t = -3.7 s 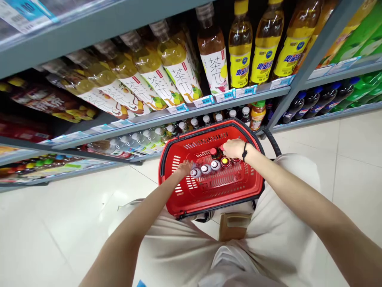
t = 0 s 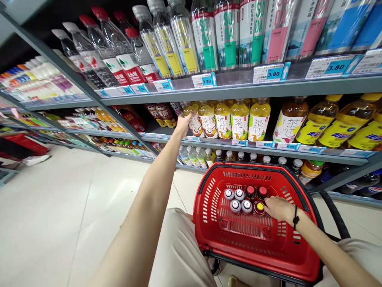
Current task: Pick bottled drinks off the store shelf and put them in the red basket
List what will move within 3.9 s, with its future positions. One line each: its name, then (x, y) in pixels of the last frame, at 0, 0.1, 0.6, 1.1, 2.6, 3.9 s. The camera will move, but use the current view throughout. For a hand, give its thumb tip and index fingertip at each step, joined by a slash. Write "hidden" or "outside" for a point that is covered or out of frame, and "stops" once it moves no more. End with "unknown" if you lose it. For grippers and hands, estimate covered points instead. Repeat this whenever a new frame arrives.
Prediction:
white-label coconut tea bottle: (193, 120) (190, 120) (167, 123) (249, 202) (245, 205) (251, 213)
left hand: (195, 110)/(192, 110) (187, 110)/(185, 111) (143, 113)/(160, 111) (246, 173)/(249, 174) (240, 199)/(250, 184) (249, 211)/(246, 186)
right hand: (266, 206)/(268, 208) (266, 206)/(268, 208) (263, 205)/(264, 209) (255, 190)/(236, 200) (247, 228)/(239, 209) (260, 205)/(237, 214)

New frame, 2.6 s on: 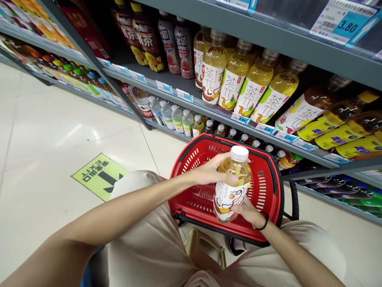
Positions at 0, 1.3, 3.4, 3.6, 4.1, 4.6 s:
white-label coconut tea bottle: (232, 185) (235, 193) (240, 183) (236, 177) (242, 186) (249, 195)
left hand: (240, 182)/(250, 168) (242, 194)/(241, 168) (243, 180)/(243, 144) (240, 177)/(236, 144) (243, 183)/(249, 152) (245, 187)/(257, 156)
right hand: (230, 207)/(221, 187) (248, 188)/(218, 191) (241, 179)/(222, 188) (240, 176)/(225, 180) (244, 180)/(225, 198) (243, 202)/(231, 221)

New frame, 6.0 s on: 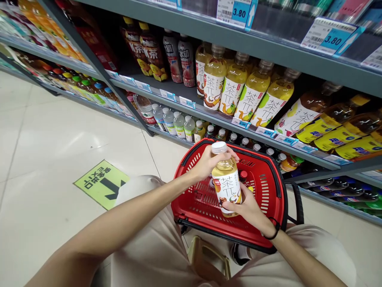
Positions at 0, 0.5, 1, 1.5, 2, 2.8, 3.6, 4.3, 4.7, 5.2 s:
white-label coconut tea bottle: (226, 181) (226, 182) (230, 184) (233, 181) (229, 165) (233, 163) (235, 163) (240, 168) (238, 168) (222, 175)
left hand: (233, 156)/(235, 158) (232, 153)/(233, 156) (229, 146)/(232, 149) (219, 145)/(221, 150) (216, 129)/(214, 134) (214, 130)/(218, 132) (214, 130)/(221, 132) (217, 133)/(225, 133) (211, 128)/(225, 134) (192, 121)/(223, 133)
right hand: (222, 204)/(226, 184) (224, 201)/(224, 186) (238, 184)/(226, 185) (248, 180)/(221, 200) (253, 181)/(238, 173) (253, 186)/(257, 175) (253, 187)/(255, 168) (265, 179)/(249, 213) (265, 177)/(246, 209) (229, 208)/(226, 195)

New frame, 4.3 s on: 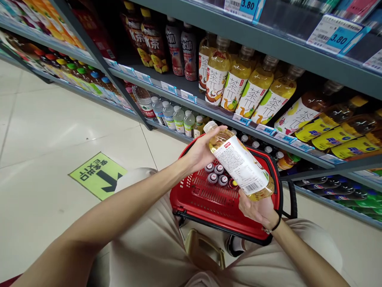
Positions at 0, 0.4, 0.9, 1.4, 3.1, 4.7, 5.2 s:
white-label coconut tea bottle: (240, 163) (237, 163) (221, 169) (222, 172) (203, 178) hidden (207, 179)
left hand: (220, 128)/(228, 128) (213, 123)/(227, 129) (195, 114)/(225, 128) (205, 122)/(232, 143) (215, 180)/(204, 177) unknown
right hand: (263, 175)/(248, 206) (264, 173)/(245, 202) (228, 201)/(225, 189) (224, 200)/(234, 180) (236, 204)/(236, 194) (240, 210)/(239, 203) (240, 211)/(239, 205)

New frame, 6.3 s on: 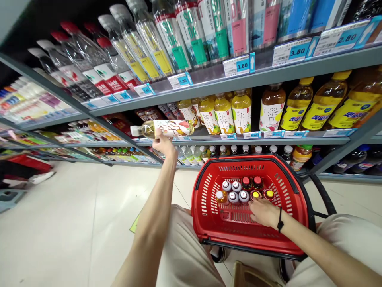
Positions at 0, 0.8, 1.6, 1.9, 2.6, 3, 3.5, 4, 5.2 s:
white-label coconut tea bottle: (166, 129) (233, 176) (241, 191) (241, 191) (241, 192) (241, 192) (241, 191) (242, 191) (234, 186)
left hand: (157, 129)/(165, 129) (224, 163)/(227, 159) (244, 189)/(234, 170) (244, 186)/(234, 172) (244, 187)/(235, 173) (243, 187)/(234, 173) (242, 186)/(234, 173) (243, 187)/(235, 173) (227, 164)/(230, 168)
right hand: (254, 215)/(252, 208) (240, 183)/(233, 178) (245, 183)/(234, 187) (245, 183)/(235, 188) stops

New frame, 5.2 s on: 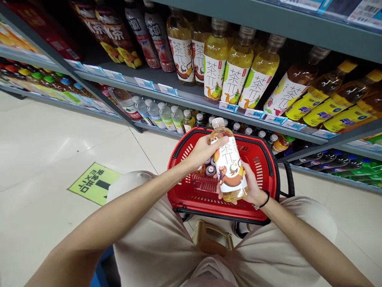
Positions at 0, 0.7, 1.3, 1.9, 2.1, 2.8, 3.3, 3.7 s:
white-label coconut tea bottle: (229, 163) (226, 144) (219, 148) (219, 149) stops
left hand: (230, 138)/(226, 143) (197, 109)/(219, 116) (193, 107)/(212, 118) (195, 108)/(213, 121) (195, 110)/(213, 122) (196, 113)/(211, 124) stops

